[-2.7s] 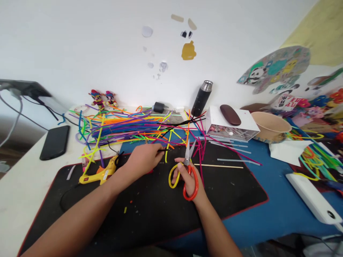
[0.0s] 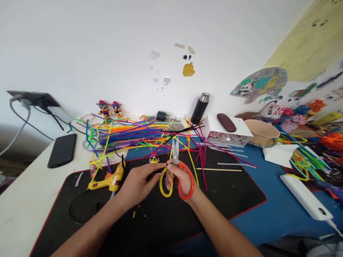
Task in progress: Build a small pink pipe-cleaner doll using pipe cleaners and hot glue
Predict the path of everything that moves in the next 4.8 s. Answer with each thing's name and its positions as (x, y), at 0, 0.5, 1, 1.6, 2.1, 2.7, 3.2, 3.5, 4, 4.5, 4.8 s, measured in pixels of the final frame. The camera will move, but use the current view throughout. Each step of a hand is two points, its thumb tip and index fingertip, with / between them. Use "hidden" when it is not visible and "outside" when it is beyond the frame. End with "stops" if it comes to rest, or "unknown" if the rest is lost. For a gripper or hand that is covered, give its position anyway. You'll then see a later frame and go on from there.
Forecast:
scissors with red and yellow handles: (176, 168) (170, 171) (165, 174) (168, 172) (169, 172) (167, 175) (165, 177) (176, 177) (185, 178) (181, 183) (177, 184)
long black pipe cleaner: (162, 170) (152, 171) (147, 177) (141, 200) (145, 212) (158, 207) (157, 210) (154, 204) (154, 205) (153, 203) (154, 206)
left hand: (160, 174)/(167, 166) (155, 170)/(159, 167) (151, 176)/(153, 178) (146, 164)/(154, 172) (151, 169)/(157, 168) (155, 176)/(156, 171) (157, 174)/(153, 179) (151, 169)/(149, 174) (152, 170)/(148, 175) (151, 169)/(149, 174) (153, 172)/(151, 177)
right hand: (168, 163)/(168, 165) (161, 168)/(163, 170) (156, 172)/(158, 174) (159, 167)/(161, 169) (159, 165)/(160, 168) (158, 170)/(159, 174) (155, 175)/(156, 179) (166, 172)/(166, 177) (174, 177)/(178, 182) (182, 189)/(182, 181) (173, 184)/(173, 183)

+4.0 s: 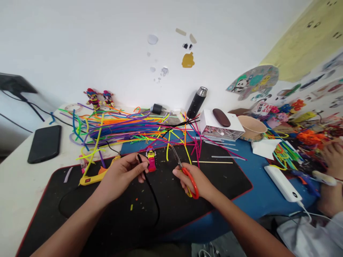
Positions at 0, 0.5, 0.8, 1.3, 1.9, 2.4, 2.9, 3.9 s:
scissors with red and yellow handles: (183, 171) (178, 175) (175, 176) (174, 172) stops
long black pipe cleaner: (155, 197) (154, 195) (154, 198) (158, 200) (157, 201) (157, 202) (165, 197) (170, 196)
left hand: (151, 163)/(147, 169) (151, 163)/(148, 167) (153, 166)/(150, 170) (154, 171)/(151, 174) (151, 171)/(149, 175) (150, 171)/(148, 173) (147, 169)/(149, 167) (146, 167)/(149, 163)
right hand: (172, 170)/(175, 175) (179, 181)/(179, 173) (171, 176)/(171, 175) (149, 175)/(150, 175) (148, 174)/(150, 177) (148, 173)/(151, 177) (148, 168)/(151, 173) (149, 167)/(152, 173)

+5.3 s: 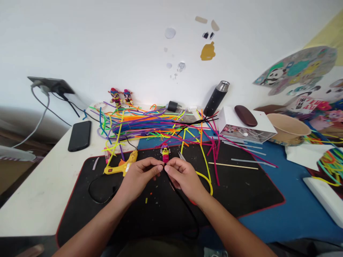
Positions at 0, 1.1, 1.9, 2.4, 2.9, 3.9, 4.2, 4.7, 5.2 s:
long black pipe cleaner: (186, 205) (178, 205) (175, 212) (175, 210) (175, 211) (178, 212) (179, 212) (177, 208) (180, 211)
right hand: (164, 166)/(167, 172) (165, 168)/(165, 173) (164, 171)/(166, 175) (167, 170)/(167, 176) (165, 171)/(166, 177) (165, 171)/(167, 179) (166, 171)/(167, 178) stops

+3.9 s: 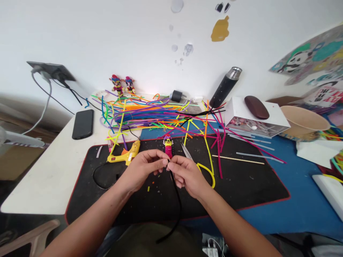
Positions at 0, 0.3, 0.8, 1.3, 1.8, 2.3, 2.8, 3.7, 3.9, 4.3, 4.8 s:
long black pipe cleaner: (180, 202) (180, 203) (179, 198) (181, 202) (184, 202) (185, 199) (187, 200) (192, 193) (195, 196) (194, 192) (189, 189)
left hand: (171, 161)/(169, 161) (170, 160)/(167, 162) (171, 158)/(168, 161) (169, 160)/(169, 157) (170, 157)/(168, 163) (172, 157)/(169, 163) (177, 157)/(169, 164) (170, 155)/(169, 159) (171, 153)/(167, 157) (171, 149)/(166, 153) (167, 149)/(163, 154)
right hand: (168, 162)/(169, 170) (169, 162)/(170, 169) (168, 161)/(169, 166) (170, 163)/(170, 167) (172, 162)/(171, 167) (171, 162)/(172, 167) (170, 161)/(172, 167) (171, 156)/(172, 162) (172, 156)/(173, 164) (170, 152)/(171, 157) (167, 150)/(170, 156)

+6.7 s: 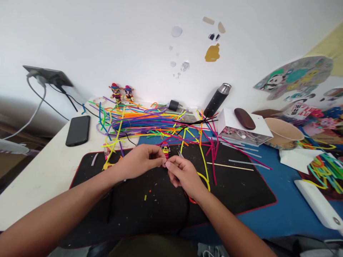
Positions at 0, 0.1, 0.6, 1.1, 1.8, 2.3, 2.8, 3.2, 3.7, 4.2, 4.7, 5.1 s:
long black pipe cleaner: (188, 201) (188, 201) (184, 199) (183, 197) (182, 199) (182, 200) (183, 200) (184, 198) (188, 200) (185, 200) (185, 195) (177, 201)
left hand: (166, 161)/(162, 165) (166, 161)/(162, 165) (164, 157)/(161, 163) (164, 165)/(160, 165) (163, 163)/(161, 165) (164, 161)/(158, 168) (166, 162)/(160, 168) (164, 163)/(160, 169) (162, 162)/(158, 166) (162, 159)/(157, 163) (158, 161)/(151, 165) (142, 168)/(132, 172)
right hand: (165, 161)/(166, 167) (164, 162)/(166, 168) (164, 162)/(167, 167) (163, 162)/(165, 168) (163, 163)/(166, 168) (163, 164)/(166, 169) (161, 164)/(164, 169) (161, 165)/(164, 169) (164, 163)/(163, 170) (164, 162)/(163, 169) (165, 164)/(163, 171) (174, 163)/(172, 170)

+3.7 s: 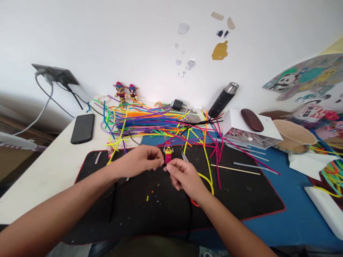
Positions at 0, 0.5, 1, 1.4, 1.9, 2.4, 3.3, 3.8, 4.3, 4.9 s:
long black pipe cleaner: (191, 204) (189, 204) (188, 199) (181, 205) (184, 194) (178, 169) (179, 140) (183, 147) (185, 187) (186, 198)
left hand: (165, 163)/(161, 167) (165, 160)/(160, 164) (161, 162)/(154, 166) (144, 170)/(135, 173) (146, 160)/(139, 164) (148, 153)/(142, 156) (144, 136)/(137, 142) (149, 142)/(143, 148) (160, 168)/(152, 172) (162, 170)/(155, 174)
right hand: (167, 164)/(166, 171) (167, 163)/(166, 170) (168, 165)/(166, 172) (177, 164)/(175, 171) (188, 162)/(185, 169) (190, 162)/(187, 169) (188, 164)/(186, 171) (184, 165)/(181, 173) (170, 162)/(170, 169) (160, 170)/(162, 173)

